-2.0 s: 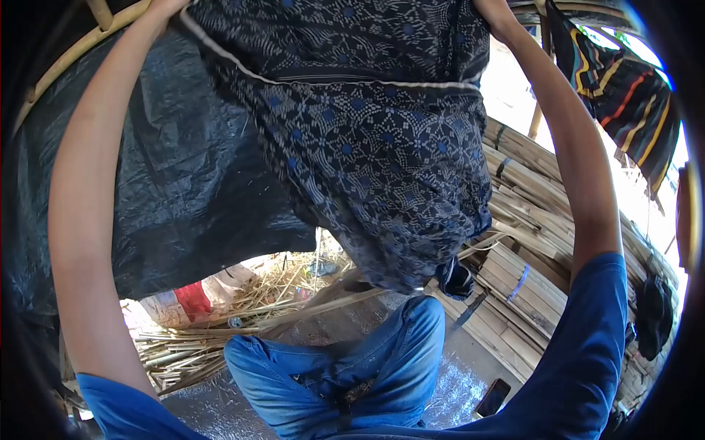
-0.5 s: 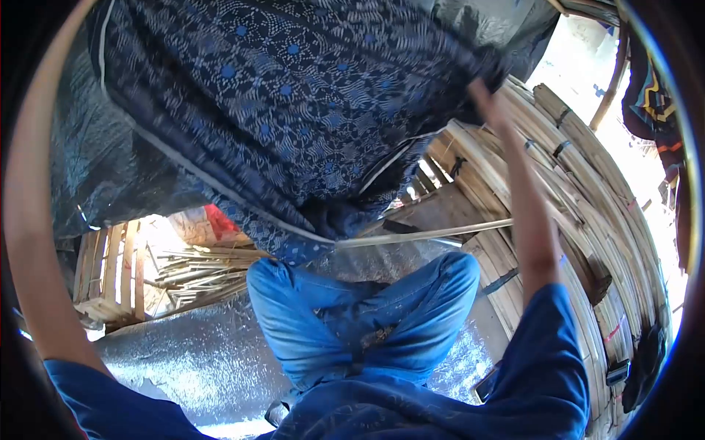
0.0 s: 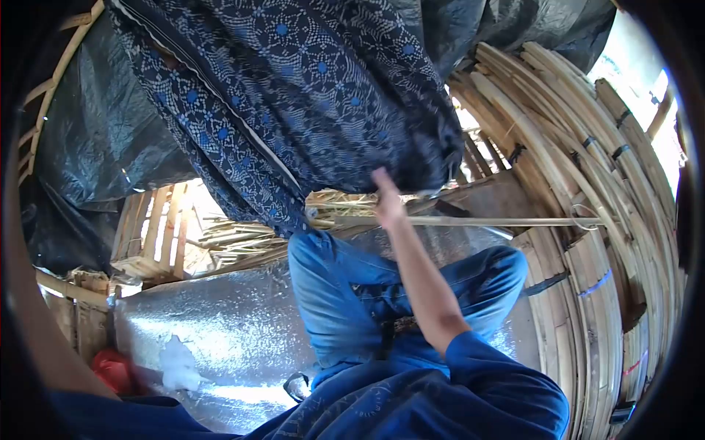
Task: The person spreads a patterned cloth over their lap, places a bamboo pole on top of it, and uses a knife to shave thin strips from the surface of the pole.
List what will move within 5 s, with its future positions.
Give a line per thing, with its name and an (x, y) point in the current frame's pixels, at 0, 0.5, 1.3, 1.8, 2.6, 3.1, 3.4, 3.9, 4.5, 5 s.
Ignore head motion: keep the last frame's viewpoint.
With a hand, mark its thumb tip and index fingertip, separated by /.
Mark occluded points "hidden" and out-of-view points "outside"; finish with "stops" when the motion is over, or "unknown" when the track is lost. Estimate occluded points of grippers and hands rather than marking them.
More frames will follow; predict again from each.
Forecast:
dark blue patterned cloth: (270, 101) (203, 137) (317, 147) (319, 202) (323, 267) (318, 273) (306, 269) (312, 282) (318, 275) (324, 281)
long flat bamboo strip: (457, 221) (457, 221) (457, 221) (457, 221) (457, 221) (457, 221) (457, 221) (457, 221) (457, 221) (445, 232)

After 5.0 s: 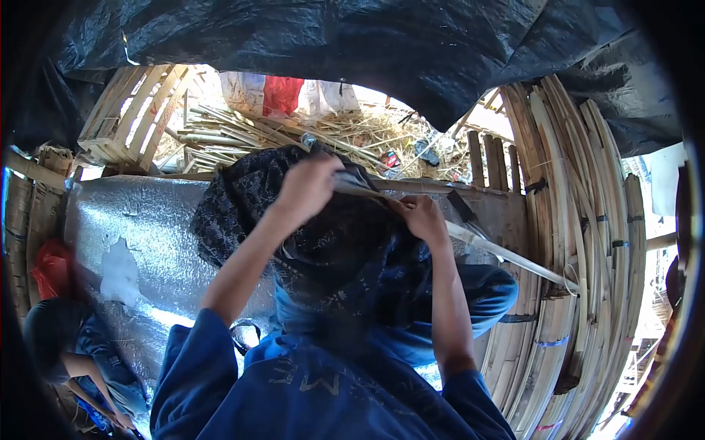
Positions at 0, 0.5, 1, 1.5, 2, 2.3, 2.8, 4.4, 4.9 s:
dark blue patterned cloth: (319, 236) (322, 229) (326, 223) (345, 239) (365, 247) (351, 259) (401, 193) hidden (507, 306)
long flat bamboo strip: (463, 234) (461, 200) (463, 193) (557, 279) stops
left hand: (330, 171)/(325, 156) (315, 233)/(323, 231) (407, 234)/(412, 226) (421, 267)/(433, 255) (381, 261)/(395, 243) (270, 190)/(266, 165) (270, 115)/(263, 110) unknown
right hand: (394, 201)/(401, 202) (408, 164)/(416, 168) (422, 166)/(428, 167) (556, 212)/(548, 215) (591, 306)/(587, 286) (495, 293)/(503, 270) (614, 175)/(612, 158) unknown

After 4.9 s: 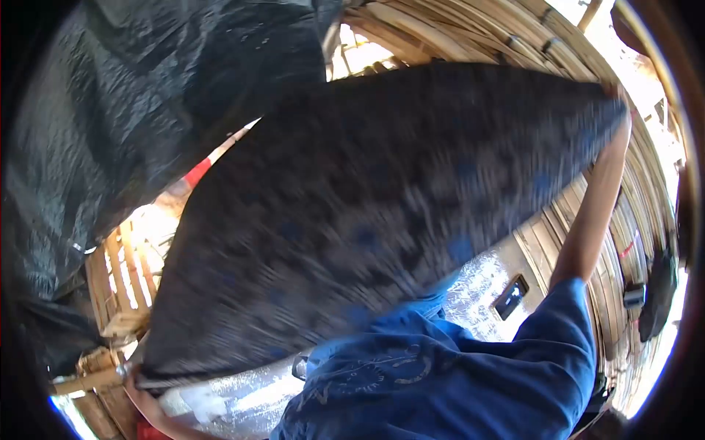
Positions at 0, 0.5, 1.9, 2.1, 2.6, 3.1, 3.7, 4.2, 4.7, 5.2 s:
dark blue patterned cloth: (358, 209) (345, 230) (221, 118) (193, 118) (158, 74) (343, 243) (354, 244) (357, 237) (342, 243) (342, 243)
long flat bamboo strip: (468, 128) (468, 128) (468, 128) (468, 128) (468, 128) (468, 128) (468, 128) (468, 128) (330, 82) (350, 165)
left hand: (136, 382)/(132, 368) (176, 277)/(175, 269) unknown
right hand: (615, 90)/(607, 78) (497, 136)/(492, 127) unknown

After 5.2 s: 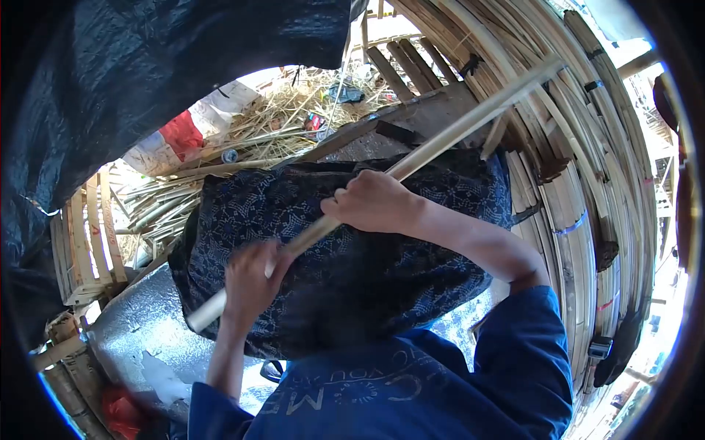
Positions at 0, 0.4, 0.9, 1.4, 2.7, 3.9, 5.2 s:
long flat bamboo strip: (380, 181) (357, 190) (357, 192) (353, 192) (369, 219) (370, 225) (361, 236)
knife with metal handle: (401, 135) (408, 135) (415, 135) (479, 105) (367, 272) (368, 272) (400, 210)
left hand: (289, 254)/(277, 242) (317, 280)/(313, 285) (317, 268)/(321, 280) (327, 246)/(324, 262) (323, 285)/(325, 295) (314, 300)/(316, 310) (315, 324)/(308, 323)
right hand: (343, 209)/(341, 205) (379, 171)/(373, 143) (431, 149)/(432, 137) (474, 120)/(493, 118) (381, 282)/(384, 269) (385, 275)/(384, 263) (412, 232)/(412, 225)

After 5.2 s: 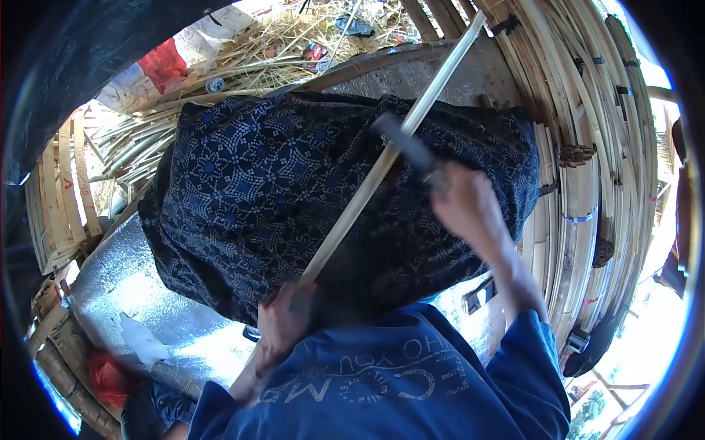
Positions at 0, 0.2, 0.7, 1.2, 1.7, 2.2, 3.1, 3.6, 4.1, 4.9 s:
long flat bamboo strip: (369, 185) (380, 184) (372, 179) (386, 157) (369, 149) (376, 150) (372, 159) (376, 161) (378, 175) (392, 199)
knife with metal handle: (424, 162) (363, 243) (369, 220) (432, 210) (366, 198) (364, 202) (417, 138) (386, 191) (424, 141) (510, 85)
left hand: (311, 290)/(302, 288) (313, 289)/(307, 285) (301, 282)/(293, 281) (374, 194)/(366, 202) (335, 191)/(336, 214) (340, 193)/(338, 220) (339, 193)/(338, 224) (324, 230)/(330, 256) (320, 250)/(325, 272) (323, 271)/(325, 276)
right hand: (439, 191)/(438, 182) (391, 254)/(393, 244) (387, 242)/(390, 224) (434, 203)/(422, 191) (369, 217)/(348, 186) (372, 222)/(357, 189) (418, 149)/(411, 112) (380, 220)/(361, 184) (426, 162)/(413, 123) (515, 104)/(506, 75)

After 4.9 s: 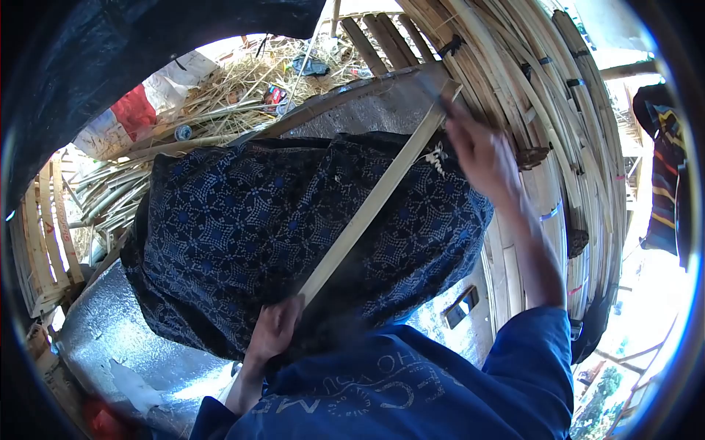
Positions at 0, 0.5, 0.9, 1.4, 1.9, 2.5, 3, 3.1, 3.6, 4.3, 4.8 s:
long flat bamboo strip: (352, 231) (333, 229) (332, 225) (338, 221) (332, 231) (334, 239) (325, 249) (326, 255) (314, 219) (322, 196) (342, 218)
knife with metal handle: (446, 108) (367, 219) (390, 173) (461, 92) (331, 258) (369, 212) (394, 146) (420, 103) (445, 175) (434, 195) (381, 200)
left hand: (296, 304)/(299, 309) (290, 296)/(294, 302) (290, 295)/(296, 301) (289, 303)/(291, 316) (303, 293)/(292, 302) (303, 306)/(291, 314) (287, 326)/(280, 330) (284, 334)/(277, 339) (264, 320)/(249, 321) (321, 211)/(305, 222) (329, 241)/(323, 252)
right hand: (452, 125)/(443, 99) (368, 238)/(352, 207) (390, 187)/(379, 154) (468, 113)/(467, 89) (333, 274)/(313, 244) (371, 228)/(354, 197) (397, 155)/(390, 131) (435, 121)/(437, 103) (448, 150)/(432, 154) (442, 176)/(417, 174) (390, 223)/(378, 191)

